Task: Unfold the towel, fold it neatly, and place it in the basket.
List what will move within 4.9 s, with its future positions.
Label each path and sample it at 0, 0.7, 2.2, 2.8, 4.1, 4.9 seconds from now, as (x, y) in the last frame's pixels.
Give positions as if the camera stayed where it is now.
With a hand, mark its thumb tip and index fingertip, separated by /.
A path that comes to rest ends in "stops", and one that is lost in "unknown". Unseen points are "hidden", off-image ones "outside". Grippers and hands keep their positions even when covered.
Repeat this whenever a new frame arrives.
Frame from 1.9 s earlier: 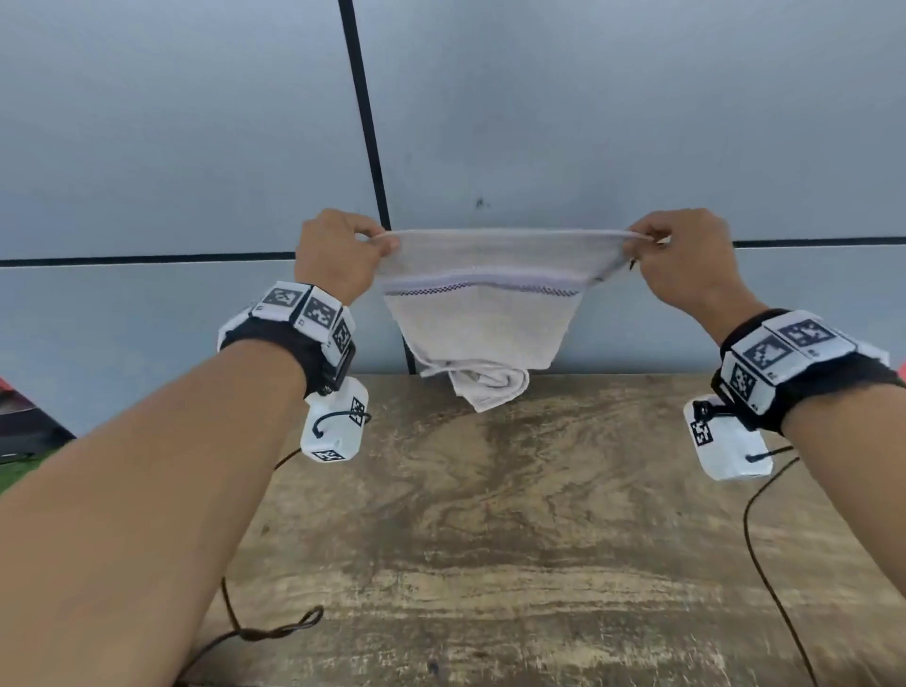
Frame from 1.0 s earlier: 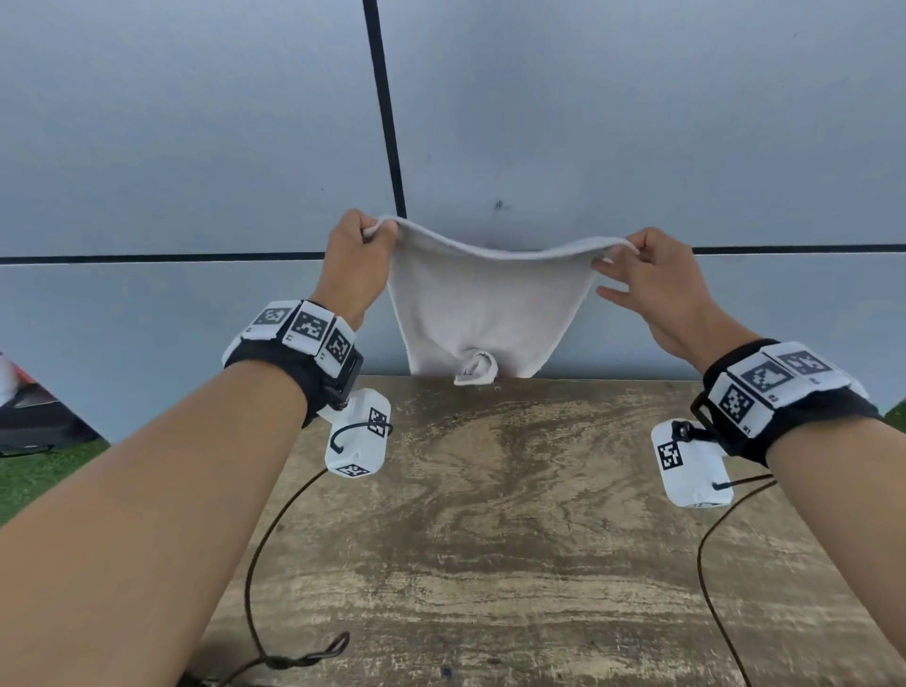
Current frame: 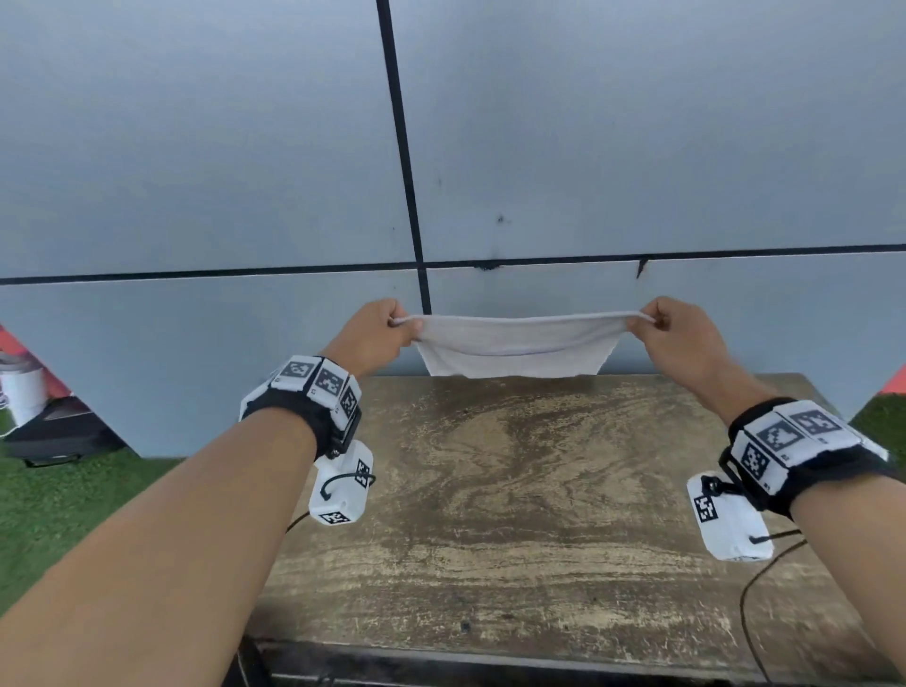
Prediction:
white towel with checkered stripe: (518, 346) (521, 452) (537, 531) (549, 577) (528, 499) (531, 504)
left hand: (419, 324)/(405, 335) (405, 494)/(412, 498) (411, 525)/(403, 549) (409, 518)/(427, 534) (429, 393)/(428, 406) (436, 422)/(436, 427)
right hand: (629, 320)/(635, 335) (645, 514)/(642, 517) (693, 553)/(701, 579) (690, 534)/(678, 552) (605, 388)/(615, 400) (597, 405)/(594, 406)

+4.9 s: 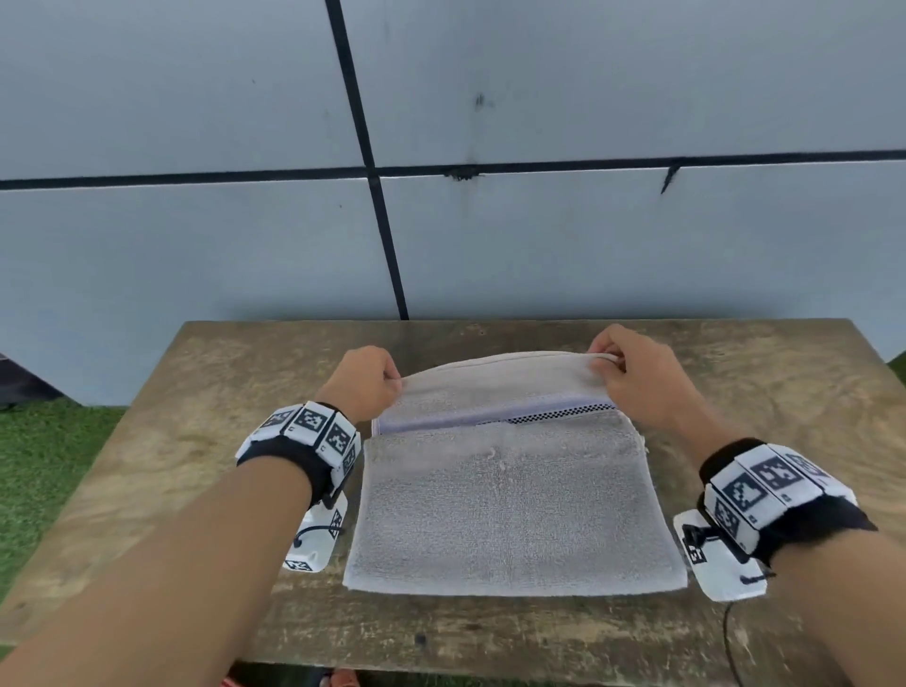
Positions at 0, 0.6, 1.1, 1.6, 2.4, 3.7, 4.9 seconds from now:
white towel with checkered stripe: (510, 482) (540, 557) (556, 560) (560, 560) (558, 565) (594, 542) (547, 450)
left hand: (396, 379)/(396, 386) (595, 491)/(585, 475) (586, 489)/(594, 485) (580, 489)/(577, 499) (590, 497)/(580, 501) (412, 447)/(417, 427) (369, 484)/(352, 478)
right hand: (598, 362)/(594, 362) (592, 477)/(589, 462) (617, 479)/(598, 476) (610, 489)/(624, 480) (596, 511)/(593, 488) (816, 361)/(831, 343) (781, 476)/(782, 479)

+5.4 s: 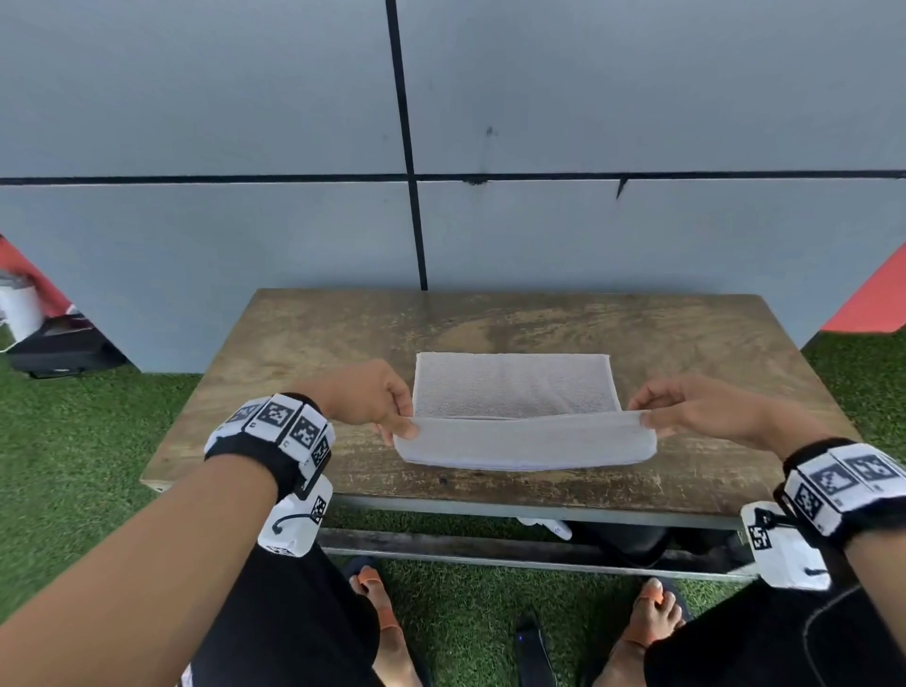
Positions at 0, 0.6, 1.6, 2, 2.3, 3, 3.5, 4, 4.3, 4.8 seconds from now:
left hand: (416, 435)/(407, 428) (422, 404)/(421, 407) (426, 357)/(424, 360) (429, 360)/(424, 356) (424, 357)/(424, 356) (407, 466)/(411, 441) (407, 428)/(394, 451) (416, 433)/(395, 428) (503, 398)/(499, 369) (479, 396)/(466, 365)
right hand: (642, 422)/(633, 424) (637, 396)/(632, 401) (595, 351)/(595, 354) (591, 353)/(592, 357) (603, 352)/(605, 361) (633, 457)/(611, 437) (621, 432)/(633, 454) (614, 431)/(633, 418) (507, 409)/(512, 370) (527, 398)/(540, 365)

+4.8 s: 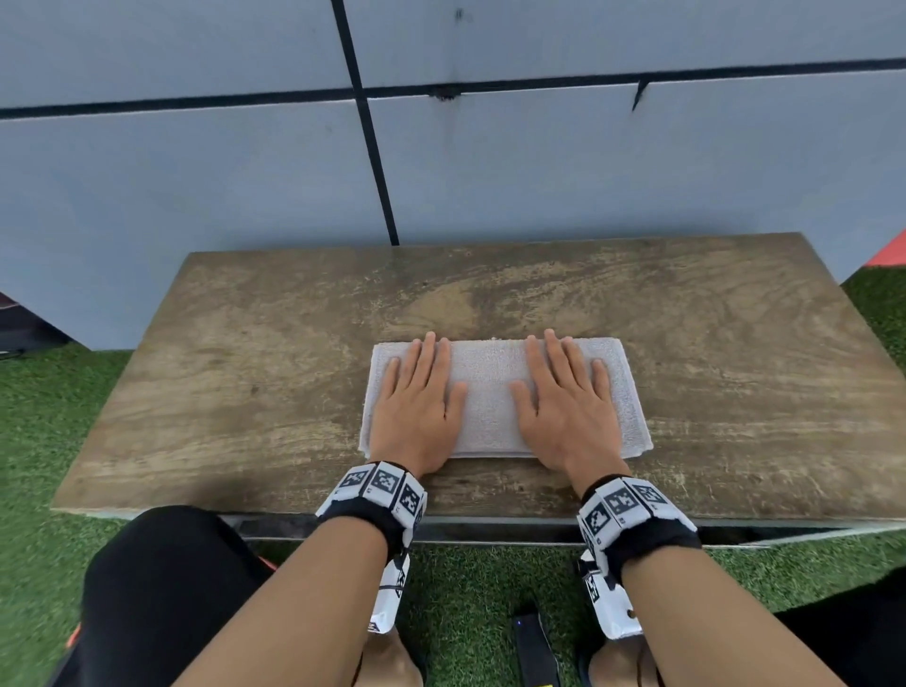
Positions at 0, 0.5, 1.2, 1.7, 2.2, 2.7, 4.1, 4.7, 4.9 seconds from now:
white towel with checkered stripe: (495, 398) (500, 398) (519, 418) (519, 418) (535, 406) (544, 457) (553, 422) (551, 428) (542, 430)
left hand: (461, 383)/(444, 342) (437, 381)/(411, 343) (435, 440)/(408, 435) (390, 512)/(446, 450) (440, 478)/(446, 443) (494, 425)/(510, 414) (546, 404)/(553, 370) (541, 400)/(508, 397) (524, 421)/(477, 443)
right hand: (520, 383)/(535, 338) (565, 379)/(595, 342) (607, 447)/(586, 391) (506, 546)/(485, 477) (529, 475)/(521, 465) (591, 447)/(576, 451) (564, 420)/(575, 374) (590, 425)/(620, 382) (585, 429)/(611, 439)

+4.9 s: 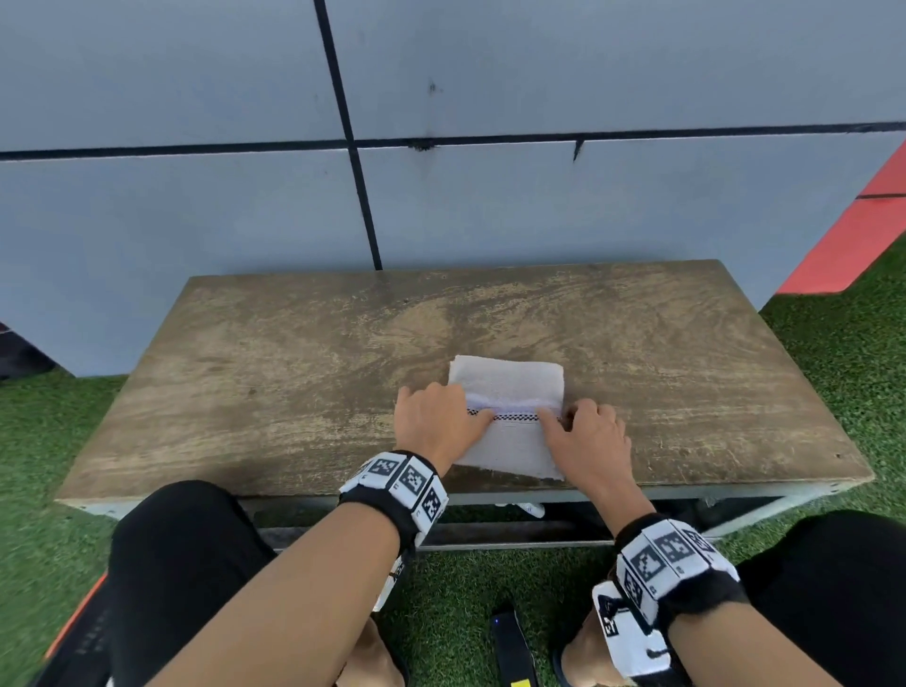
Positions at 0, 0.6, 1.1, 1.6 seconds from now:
white towel with checkered stripe: (507, 415) (193, 386) outside (139, 669)
left hand: (491, 406)/(451, 426) (84, 353)/(152, 359) outside outside
right hand: (543, 413)/(566, 424) (195, 364)/(171, 327) outside (172, 623)/(149, 634)

